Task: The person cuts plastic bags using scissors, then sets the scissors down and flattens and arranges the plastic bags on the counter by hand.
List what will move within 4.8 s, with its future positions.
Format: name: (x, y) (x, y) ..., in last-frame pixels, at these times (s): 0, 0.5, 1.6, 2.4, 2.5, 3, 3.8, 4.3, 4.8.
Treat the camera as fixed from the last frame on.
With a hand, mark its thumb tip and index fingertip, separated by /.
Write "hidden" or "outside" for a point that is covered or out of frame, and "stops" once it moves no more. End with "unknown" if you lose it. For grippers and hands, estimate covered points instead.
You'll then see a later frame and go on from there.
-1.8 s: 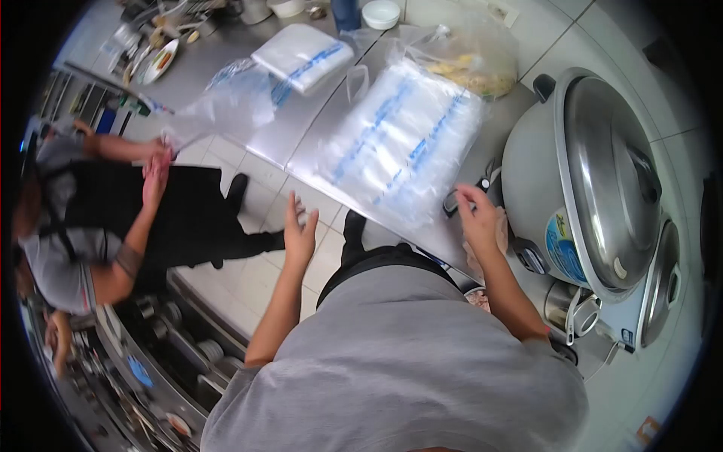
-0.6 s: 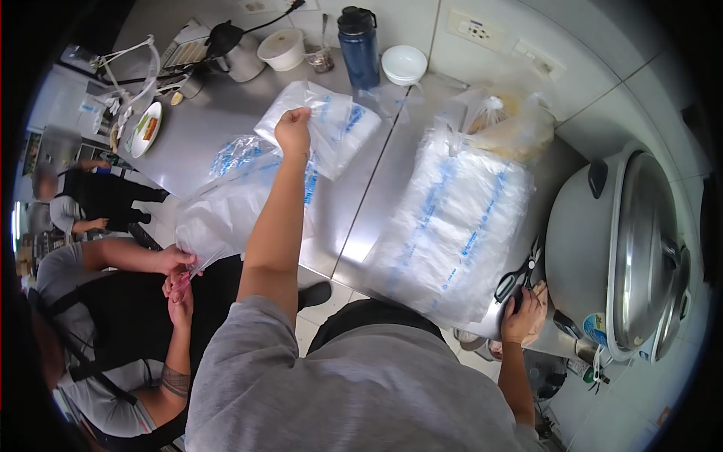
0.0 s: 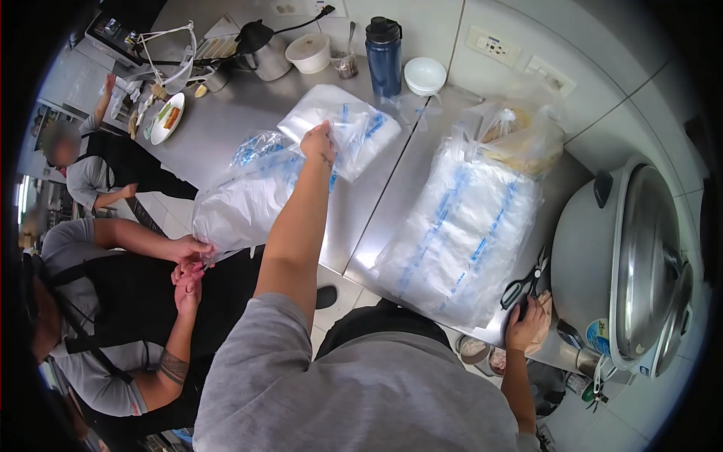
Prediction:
clear plastic bag with blue print: (339, 127) (339, 127) (324, 45) (376, 135) (337, 123) (225, 221) (462, 220) (428, 271) (443, 282)
left hand: (327, 122)/(324, 125) (322, 131)/(320, 122) (278, 38)/(272, 21) (335, 87)/(344, 74) (232, 65)/(235, 47) (192, 261)/(185, 241) (441, 278)/(483, 276) (447, 303)/(456, 293) (407, 286)/(379, 268)
right hand: (519, 307)/(531, 296) (519, 306)/(531, 296) (519, 307)/(531, 296) (393, 226)/(391, 201) (392, 225)/(387, 209) (324, 118)/(323, 83) (514, 288)/(527, 273) (483, 312)/(502, 286) (512, 270)/(512, 258)

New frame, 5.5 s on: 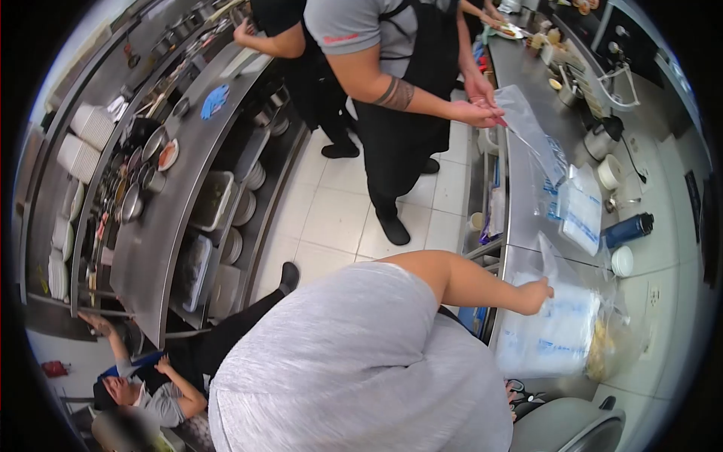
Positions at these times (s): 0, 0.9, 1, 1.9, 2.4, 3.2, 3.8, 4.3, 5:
clear plastic bag with blue print: (548, 311) (534, 305) (530, 304) (531, 307) (533, 303) (532, 308) (532, 308) (532, 308) (524, 312)
black-handled scissors: (526, 397) (526, 397) (526, 397) (539, 400) (550, 409) (550, 409) (549, 401) (537, 410) (546, 405)
peach cloth: (485, 424) (485, 424) (485, 424) (485, 424) (485, 424) (493, 420) (475, 436) stops
left hand: (532, 304)/(548, 300) (518, 294)/(537, 285) (517, 293)/(533, 282) (520, 343)/(524, 342) (536, 344)/(533, 339) (530, 333)/(532, 340) (524, 345)/(534, 346) (527, 332)/(537, 355) (503, 377)/(509, 372)
right hand: (501, 388)/(517, 385) (533, 351)/(555, 347) (528, 353)/(542, 350) (516, 396)/(524, 403) (528, 366)/(541, 373) (488, 417)/(497, 418) (517, 392)/(522, 397) (491, 412)/(489, 398) (504, 399)/(494, 381)

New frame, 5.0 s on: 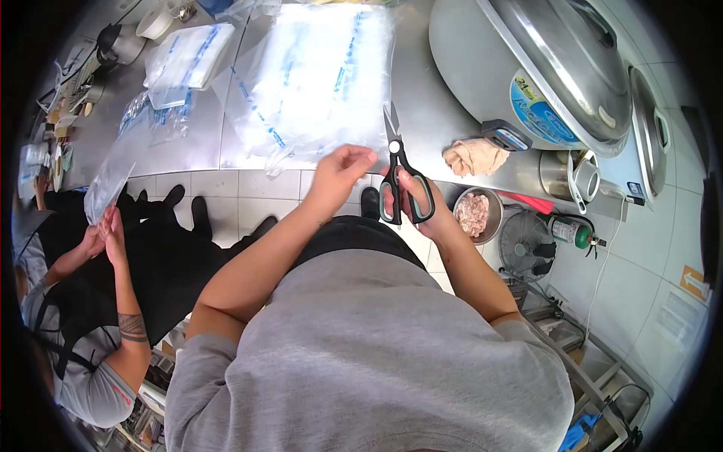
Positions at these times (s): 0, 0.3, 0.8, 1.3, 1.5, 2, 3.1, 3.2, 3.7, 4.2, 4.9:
clear plastic bag with blue print: (299, 119) (300, 118) (299, 118) (299, 112) (300, 118) (299, 115) (313, 137) (313, 138) (347, 141) (341, 140) (370, 130)
black-handled scissors: (395, 149) (417, 150) (424, 137) (423, 132) (431, 132) (443, 136) (450, 154) (456, 153) (447, 126) (444, 129) (454, 135)
left hand: (373, 166)/(369, 151) (368, 131)/(366, 116) (358, 115)/(354, 116) (360, 114)/(354, 112) (381, 131)/(380, 144) (363, 105)/(366, 110) (380, 148)/(384, 154) (380, 153)/(385, 158) (398, 185)/(391, 183) (393, 193)/(390, 195) (403, 208)/(373, 206)
right hand: (404, 169)/(381, 176) (433, 169)/(393, 179) (433, 152)/(385, 176) (405, 158)/(391, 170) (407, 162)/(396, 170) (429, 162)/(394, 176) (433, 175)/(389, 189) (441, 166)/(394, 187) (430, 153)/(390, 164) (435, 156)/(384, 174) (436, 166)/(398, 167)

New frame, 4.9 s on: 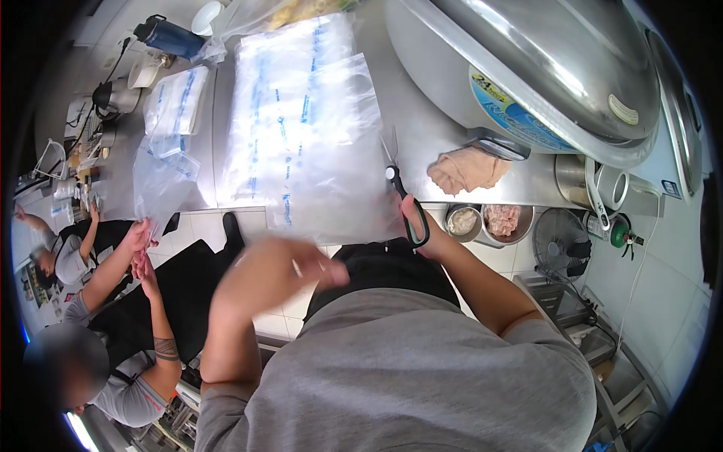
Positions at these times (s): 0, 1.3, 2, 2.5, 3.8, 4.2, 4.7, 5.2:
clear plastic bag with blue print: (333, 164) (338, 173) (317, 187) (228, 204) (295, 152) (293, 153) (312, 166) (329, 168)
black-handled scissors: (392, 174) (391, 161) (378, 136) (370, 114) (345, 195) (337, 177) (349, 183) (372, 160)
left hand: (337, 267)/(321, 258) (357, 247)/(366, 233) (331, 264)/(340, 254) (182, 232)/(181, 204) (338, 139)/(336, 135) (336, 132)/(334, 129) (347, 144)/(349, 143) (344, 180)/(344, 140)
right hand: (407, 195)/(375, 195) (402, 183)/(375, 186) (378, 160)/(372, 162) (392, 145)/(360, 142) (348, 225)/(339, 214) (347, 200)/(325, 197) (348, 204)/(341, 202) (366, 183)/(357, 174)

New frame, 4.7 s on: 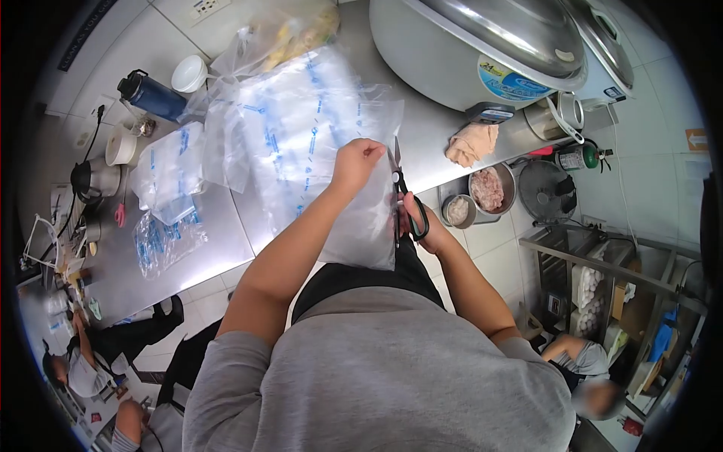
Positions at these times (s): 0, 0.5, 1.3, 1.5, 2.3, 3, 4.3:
clear plastic bag with blue print: (350, 181) (365, 179) (356, 175) (331, 166) (304, 154) (310, 155) (335, 157)
black-handled scissors: (398, 177) (409, 153) (418, 129) (423, 136) (394, 174) (408, 159) (409, 132)
left hand: (381, 149)/(379, 149) (382, 184)/(374, 148) (386, 192)/(367, 157) (355, 179)/(357, 144) (352, 150)/(352, 149) (378, 150)/(379, 146) (409, 155)/(409, 151)
right hand: (409, 190)/(390, 201) (416, 170)/(395, 173) (412, 152)/(410, 153) (417, 164)/(415, 158) (408, 190)/(395, 197) (421, 169)/(412, 183) (416, 141)/(412, 160)

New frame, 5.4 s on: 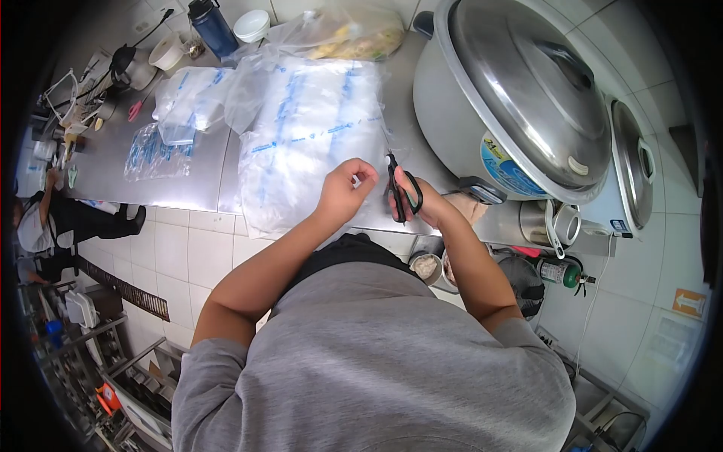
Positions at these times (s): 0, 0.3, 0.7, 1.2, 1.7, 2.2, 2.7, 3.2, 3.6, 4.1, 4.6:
clear plastic bag with blue print: (314, 164) (315, 160) (315, 175) (320, 194) (327, 199) (330, 198) (314, 183) (303, 168) (306, 169) (301, 170) (301, 164)
black-handled scissors: (391, 160) (391, 155) (390, 159) (398, 181) (401, 176) (402, 161) (395, 150) (394, 209) (371, 211) (361, 203) (367, 197)
left hand: (375, 181)/(372, 174) (362, 185)/(374, 167) (361, 192)/(381, 177) (366, 218)/(391, 200) (374, 225)/(398, 210) (377, 233)/(398, 219) (343, 225)/(366, 216) (254, 196)/(272, 182) (328, 186)/(327, 180) (324, 183)/(323, 181) (330, 178)/(329, 175)
right hand: (399, 165)/(387, 189) (396, 163)/(387, 183) (394, 168)/(390, 188) (407, 189)/(395, 211) (409, 185)/(400, 205) (404, 172)/(404, 188) (392, 167)/(398, 180) (405, 226)/(398, 235) (378, 230)/(376, 236) (367, 219)/(369, 231) (382, 207)/(373, 222)

